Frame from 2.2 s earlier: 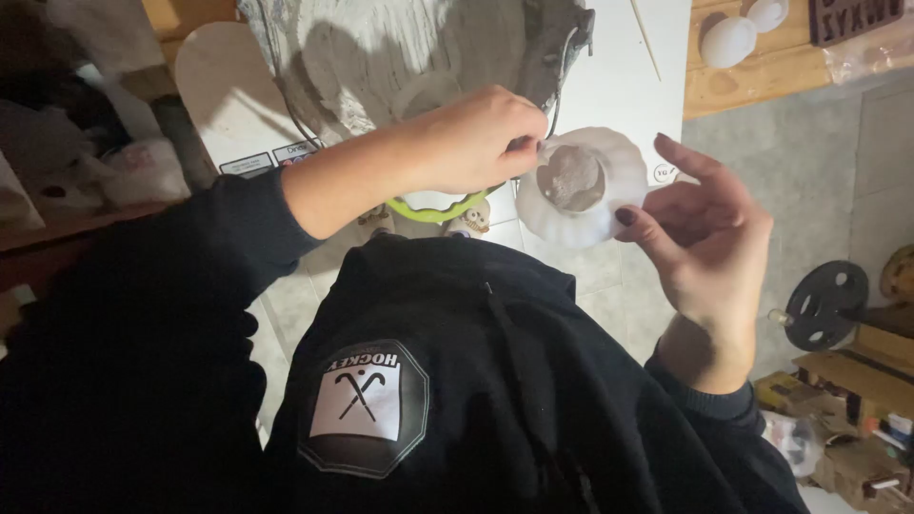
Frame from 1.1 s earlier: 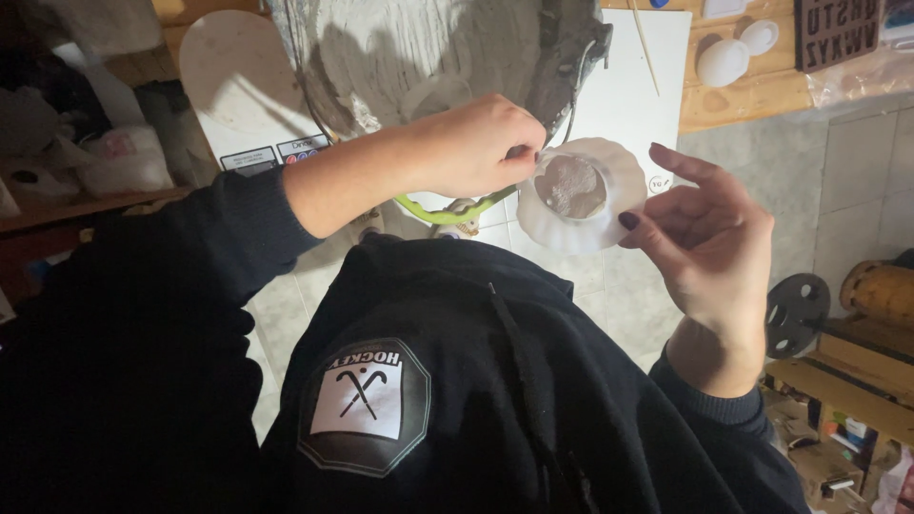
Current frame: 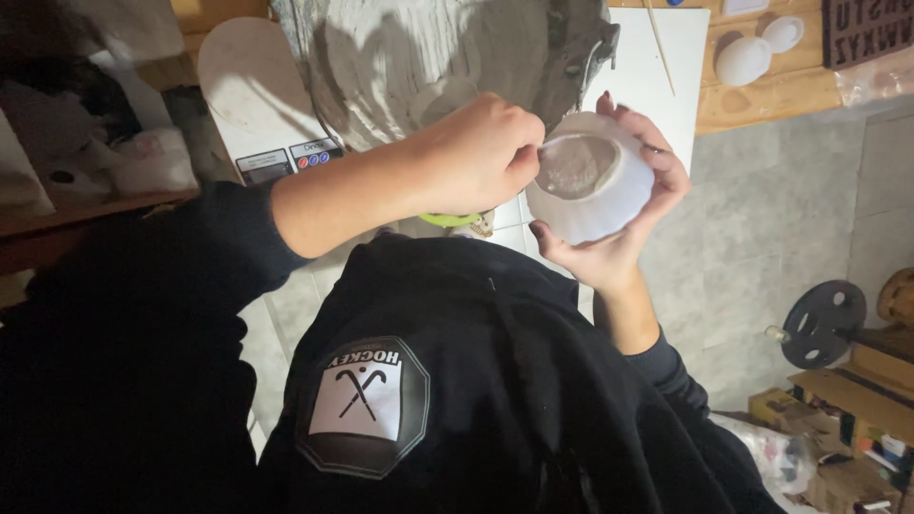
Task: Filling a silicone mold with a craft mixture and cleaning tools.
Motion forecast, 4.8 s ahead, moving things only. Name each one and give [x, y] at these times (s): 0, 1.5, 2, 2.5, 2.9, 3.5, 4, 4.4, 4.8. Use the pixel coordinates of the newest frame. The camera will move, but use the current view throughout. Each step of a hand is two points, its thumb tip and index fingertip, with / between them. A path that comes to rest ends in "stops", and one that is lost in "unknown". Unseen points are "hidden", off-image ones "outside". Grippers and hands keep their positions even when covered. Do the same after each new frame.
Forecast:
shell-shaped silicone mold: [588, 177] [586, 175] [580, 170] [575, 177] [564, 166] [557, 180] [555, 183] [562, 170] [553, 165]
left hand: [532, 156]/[520, 168] [490, 136]/[510, 112] [460, 97]/[513, 114] [478, 113]/[510, 116] [514, 220]/[534, 111] [523, 224]/[546, 134] [520, 218]/[537, 160] [525, 204]/[541, 145] [516, 201]/[530, 128]
right hand: [533, 227]/[650, 153] [657, 159]/[605, 127] [652, 150]/[595, 132] [647, 150]/[599, 124] [623, 170]/[590, 122] [625, 177]/[590, 135] [625, 180]/[592, 142] [543, 246]/[643, 93] [518, 246]/[623, 102]

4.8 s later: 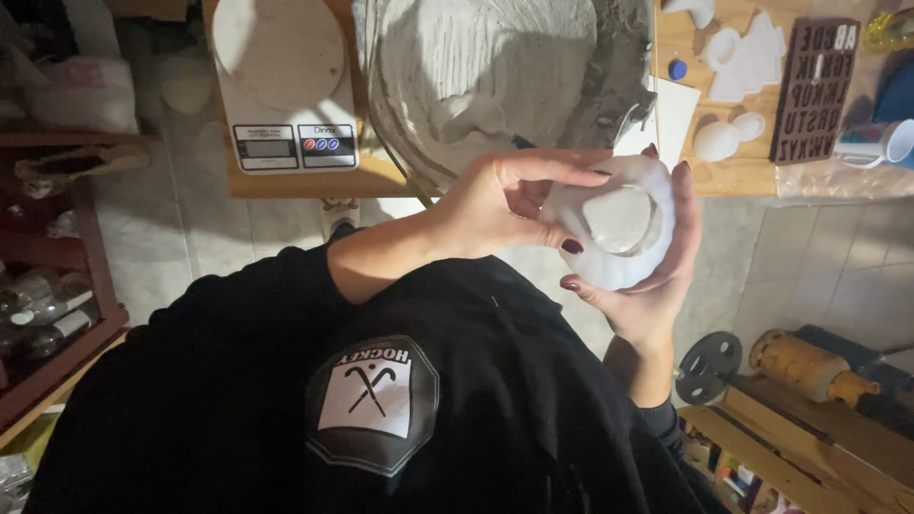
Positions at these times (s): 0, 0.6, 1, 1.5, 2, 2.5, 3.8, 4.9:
shell-shaped silicone mold: [611, 220] [614, 217] [616, 222] [619, 225] [620, 226] [620, 227] [632, 227] [625, 236]
left hand: [567, 245]/[600, 183] [572, 246]/[609, 172] [569, 236]/[596, 192] [570, 237]/[591, 203] [571, 258]/[604, 193] [572, 241]/[596, 206] [584, 230]/[593, 206] [583, 230]/[597, 209]
right hand: [559, 287]/[683, 178] [572, 279]/[673, 175] [575, 285]/[679, 178] [579, 286]/[675, 181] [579, 289]/[678, 184] [578, 287]/[680, 183] [578, 277]/[709, 194] [572, 292]/[691, 202]

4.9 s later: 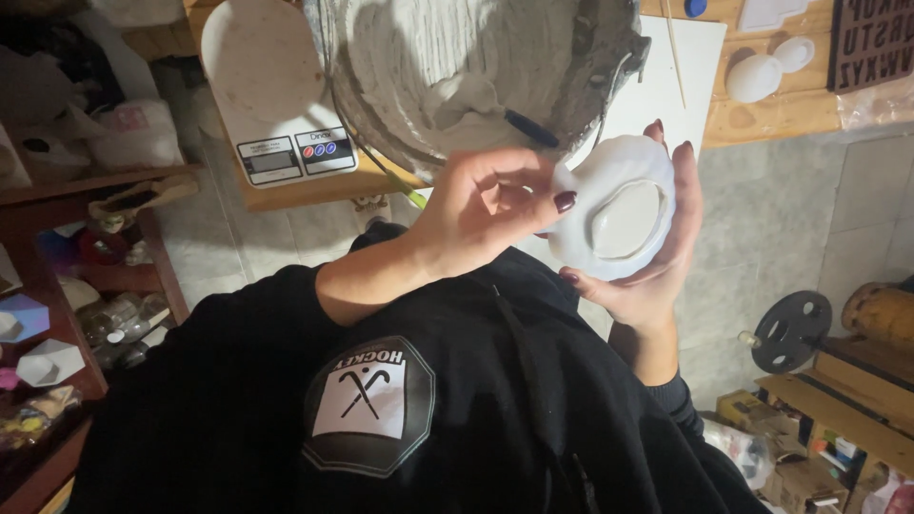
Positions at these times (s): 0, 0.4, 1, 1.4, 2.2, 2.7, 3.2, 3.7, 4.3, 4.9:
shell-shaped silicone mold: [614, 207] [608, 210] [617, 204] [622, 209] [617, 211] [647, 224] [634, 177] [627, 127] stops
left hand: [557, 208]/[574, 183] [542, 177]/[562, 180] [552, 213]/[565, 212] [530, 225]/[559, 217] [545, 212]/[556, 206] [596, 228]/[611, 212] [611, 181]/[616, 170] [579, 194]/[584, 186] [409, 206]/[413, 197] [459, 207]/[465, 196]
right hand: [564, 273]/[683, 160] [562, 274]/[680, 160] [570, 266]/[695, 154] [574, 275]/[699, 160] [575, 279]/[685, 160] [616, 291]/[711, 173] [632, 214]/[685, 149] [665, 190]/[709, 140] [604, 122]/[600, 107] [696, 191]/[691, 180]

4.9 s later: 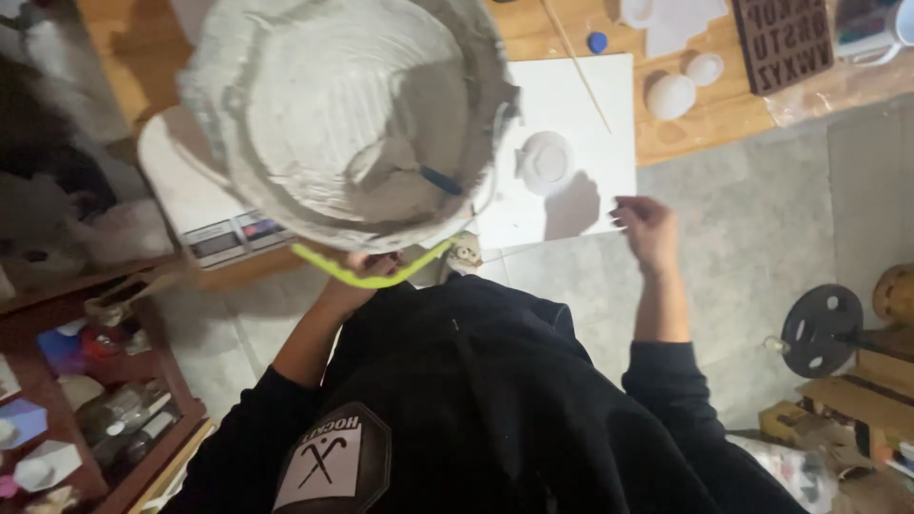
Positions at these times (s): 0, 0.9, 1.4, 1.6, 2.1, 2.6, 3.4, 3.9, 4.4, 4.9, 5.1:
blue-handled spoon: [417, 170] [417, 170] [417, 170] [417, 170] [421, 169] [382, 111] [462, 176] [440, 172] [608, 117] [588, 143] [586, 142]
mixing bucket with green handle: [350, 111] [350, 111] [350, 111] [350, 111] [350, 111] [345, 114] [411, 132] [373, 124] [446, 200] stops
left hand: [392, 260]/[397, 249] [535, 205]/[530, 201] [522, 195]/[514, 152] [494, 199]/[485, 154] [442, 263]/[445, 250] [289, 236]/[290, 225] [363, 270]/[357, 261] [328, 243]/[322, 221] [249, 266]/[273, 254] [524, 177]/[517, 177] [524, 172]/[514, 174]
right hand: [623, 210]/[617, 201] [568, 193]/[579, 156] [567, 207]/[575, 173] [576, 214]/[576, 192] [436, 163]/[443, 158] [389, 114]/[370, 109] [454, 182]/[449, 174] [470, 187]/[459, 177] [674, 130]/[660, 122] [642, 140]/[629, 139] [641, 137]/[630, 135]

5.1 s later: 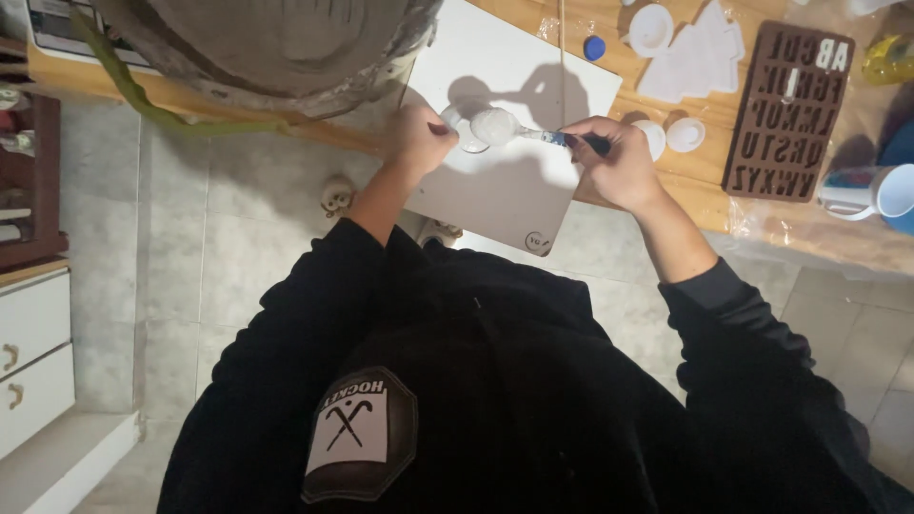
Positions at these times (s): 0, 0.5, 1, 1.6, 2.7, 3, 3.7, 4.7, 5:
blue-handled spoon: [531, 134] [527, 129] [514, 129] [514, 139] [515, 143] [530, 132] [536, 130] [499, 153] [499, 160]
left hand: [456, 134]/[446, 132] [452, 134]/[442, 132] [450, 137]/[442, 131] [451, 134]/[443, 129] [453, 133]/[446, 126] [449, 133]/[441, 128] [450, 136]/[441, 132] [456, 148]/[444, 145] [456, 149]/[443, 150]
right hand: [574, 145]/[564, 136] [564, 132]/[557, 122] [538, 132]/[532, 125] [550, 156]/[534, 141] [548, 162]/[536, 148] [561, 147]/[558, 138] [564, 141]/[564, 132] [503, 165]/[508, 155] [502, 171]/[503, 161]

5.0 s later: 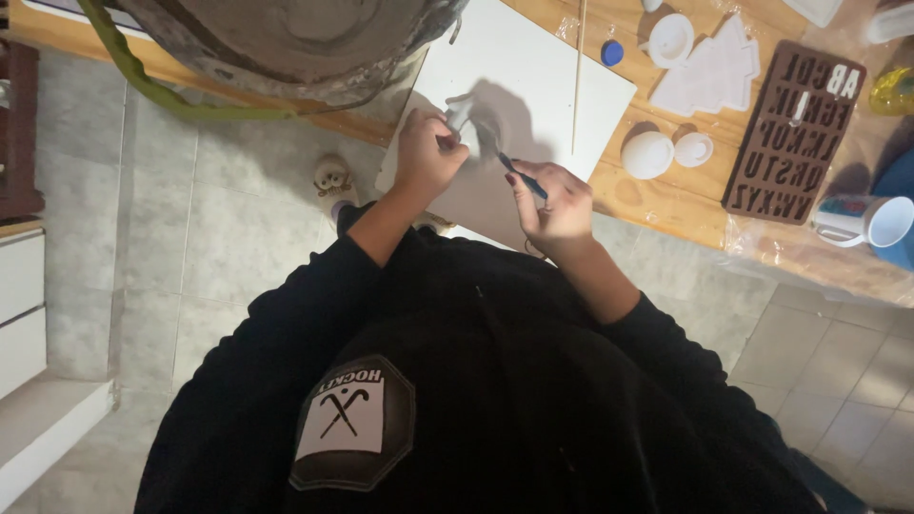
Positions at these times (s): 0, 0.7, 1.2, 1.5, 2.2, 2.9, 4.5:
blue-handled spoon: [508, 161] [512, 165] [541, 147] [556, 131] [533, 141] [517, 150] outside
left hand: [464, 145]/[450, 145] [461, 142]/[449, 139] [458, 125]/[446, 114] [450, 143]/[441, 139] [440, 161]/[428, 126] [464, 168]/[443, 95] [394, 163]/[376, 150]
right hand: [514, 177]/[515, 167] [519, 179]/[522, 170] [559, 159]/[561, 149] [603, 133]/[591, 134] [554, 154]/[554, 148] [529, 168]/[527, 158] unknown

